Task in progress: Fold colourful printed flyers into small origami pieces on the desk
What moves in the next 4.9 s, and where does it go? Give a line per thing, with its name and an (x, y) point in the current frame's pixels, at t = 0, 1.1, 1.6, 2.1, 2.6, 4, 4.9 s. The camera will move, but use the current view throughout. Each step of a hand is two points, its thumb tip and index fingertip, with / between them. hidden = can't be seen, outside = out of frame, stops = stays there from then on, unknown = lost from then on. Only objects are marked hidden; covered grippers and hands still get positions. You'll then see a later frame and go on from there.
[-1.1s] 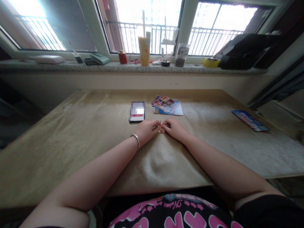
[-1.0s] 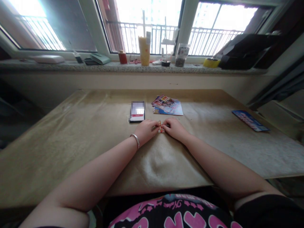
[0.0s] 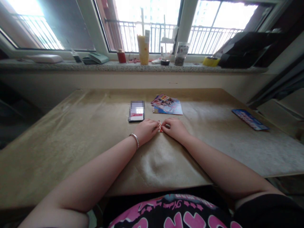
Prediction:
left hand: (159, 129)/(159, 129) (154, 133)/(159, 131) (152, 133)/(160, 133) (153, 134)/(161, 132) (151, 133)/(158, 133) (155, 131)/(156, 131) (155, 128)/(155, 130)
right hand: (162, 127)/(163, 128) (162, 131)/(160, 132) (162, 131)/(160, 133) (165, 131)/(162, 132) (166, 131)/(163, 133) (162, 134)/(162, 131) (164, 128)/(163, 128)

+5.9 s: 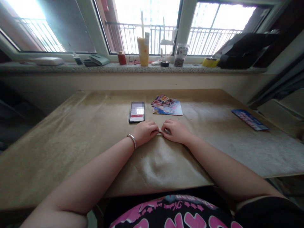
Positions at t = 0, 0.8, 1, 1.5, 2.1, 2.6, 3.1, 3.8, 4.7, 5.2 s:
folded red and white flyer origami: (160, 132) (159, 132) (159, 132) (160, 132) (160, 130) (160, 131) (161, 131) (161, 132) (156, 126) (156, 124)

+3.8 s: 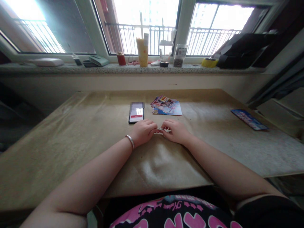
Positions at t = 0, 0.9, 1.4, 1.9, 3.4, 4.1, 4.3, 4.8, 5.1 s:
folded red and white flyer origami: (160, 132) (156, 126) (156, 125) (157, 125) (157, 124) (157, 126) stops
left hand: (155, 129)/(154, 131) (158, 130)/(156, 129) (157, 127)/(156, 129) (157, 124)/(156, 128) (158, 124)/(156, 125) (160, 127)/(157, 119) (159, 126)/(157, 119) (158, 125)/(157, 122) (158, 125)/(156, 125)
right hand: (163, 131)/(163, 131) (160, 128)/(162, 130) (159, 130)/(162, 132) (158, 129)/(163, 132) (161, 128)/(162, 128) (157, 133)/(158, 128) (158, 131)/(158, 127) stops

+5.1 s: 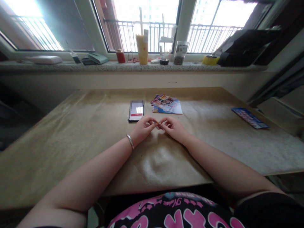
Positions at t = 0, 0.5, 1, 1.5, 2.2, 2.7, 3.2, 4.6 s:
left hand: (158, 124)/(156, 123) (161, 126)/(157, 127) (162, 128)/(157, 128) (161, 127)/(157, 127) (161, 128)/(158, 128) (163, 129)/(158, 126) (163, 130)/(157, 128) (163, 130)/(158, 131)

